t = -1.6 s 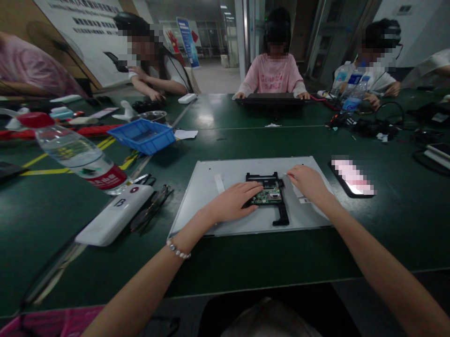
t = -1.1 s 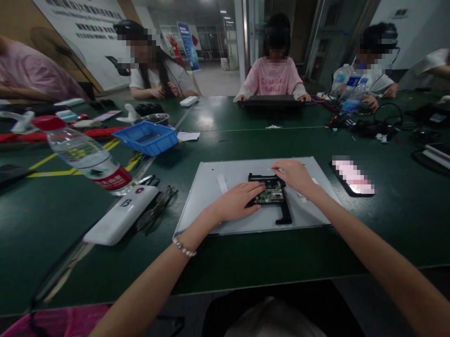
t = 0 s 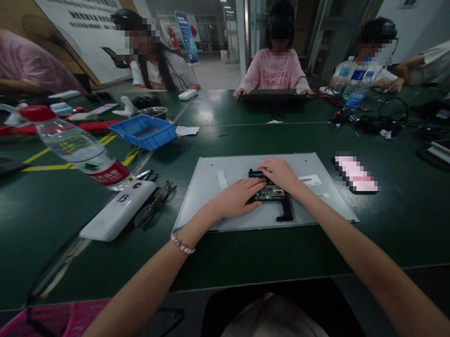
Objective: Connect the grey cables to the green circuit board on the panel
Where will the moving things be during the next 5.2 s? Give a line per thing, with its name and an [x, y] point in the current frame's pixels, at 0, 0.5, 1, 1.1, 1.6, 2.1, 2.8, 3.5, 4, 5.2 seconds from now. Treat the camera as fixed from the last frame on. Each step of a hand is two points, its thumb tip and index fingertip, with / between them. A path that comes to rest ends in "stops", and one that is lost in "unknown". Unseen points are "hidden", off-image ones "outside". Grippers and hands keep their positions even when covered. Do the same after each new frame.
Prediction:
short white tape strip: [311, 180] [311, 180] [311, 180] [311, 180] [304, 178] [299, 181] [290, 191] stops
left hand: [260, 203]/[267, 186] [260, 203]/[268, 185] [260, 203]/[268, 185] [260, 203]/[268, 185] [260, 203]/[268, 184] [260, 203]/[268, 185] [260, 203]/[269, 184] [260, 202]/[269, 184] [260, 203]/[269, 184] [220, 185]/[220, 182]
right hand: [262, 169]/[258, 170] [263, 171]/[258, 173] [263, 171]/[258, 172] [263, 171]/[258, 171] [303, 181]/[295, 177] [305, 192]/[298, 191] [294, 190]/[290, 189] [291, 190]/[291, 191] [292, 187]/[288, 187] [294, 183]/[289, 184]

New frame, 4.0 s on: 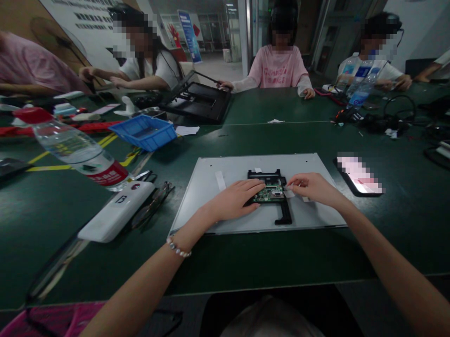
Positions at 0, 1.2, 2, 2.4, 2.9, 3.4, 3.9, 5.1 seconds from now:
short white tape strip: [288, 193] [290, 193] [291, 193] [291, 192] [290, 192] [289, 192] [290, 192] [311, 178]
long white tape strip: [220, 180] [222, 187] [232, 189] [232, 191] [235, 195] [236, 194] [237, 196] [238, 197]
left hand: [258, 205]/[268, 186] [218, 187]/[218, 184] [227, 181]/[225, 186] [225, 173]/[222, 172] [235, 198]/[230, 193] [240, 195]/[230, 194] stops
right hand: [291, 189]/[287, 189] [294, 185]/[288, 186] [292, 184]/[288, 185] [293, 185]/[286, 185] [295, 183]/[289, 182] [292, 192]/[284, 185] [294, 192]/[287, 182] [308, 181]/[304, 181]

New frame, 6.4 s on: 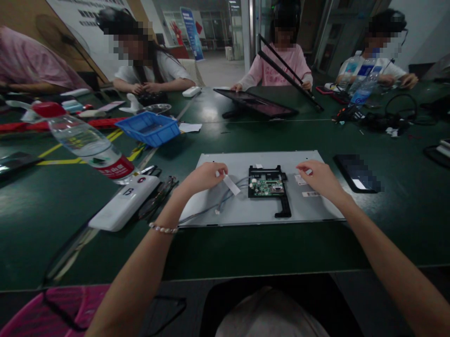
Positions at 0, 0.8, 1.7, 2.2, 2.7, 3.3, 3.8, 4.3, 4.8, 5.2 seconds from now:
small white tape piece: [259, 166] [259, 166] [259, 166] [266, 162] [284, 163] [291, 164] [290, 164] hidden hidden hidden
left hand: [225, 175]/[228, 175] [250, 179]/[253, 162] [262, 201]/[273, 187] [262, 201]/[273, 188] [262, 200]/[273, 187] [252, 194]/[257, 172] [254, 199]/[258, 173] stops
right hand: [302, 172]/[296, 169] [298, 173]/[292, 169] [264, 169]/[259, 165] [265, 162]/[262, 164] [287, 164]/[284, 166] [289, 164]/[284, 165] [289, 163]/[284, 163] [290, 163]/[284, 163] [288, 164]/[283, 165] [277, 169]/[272, 170]

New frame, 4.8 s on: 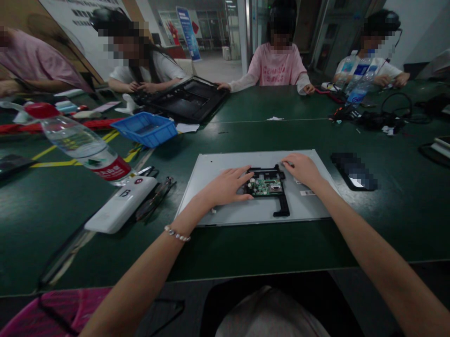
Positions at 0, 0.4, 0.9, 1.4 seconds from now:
right hand: [286, 163]/[281, 164] [275, 168]/[270, 170] [273, 168]/[268, 170] [272, 170]/[266, 171]

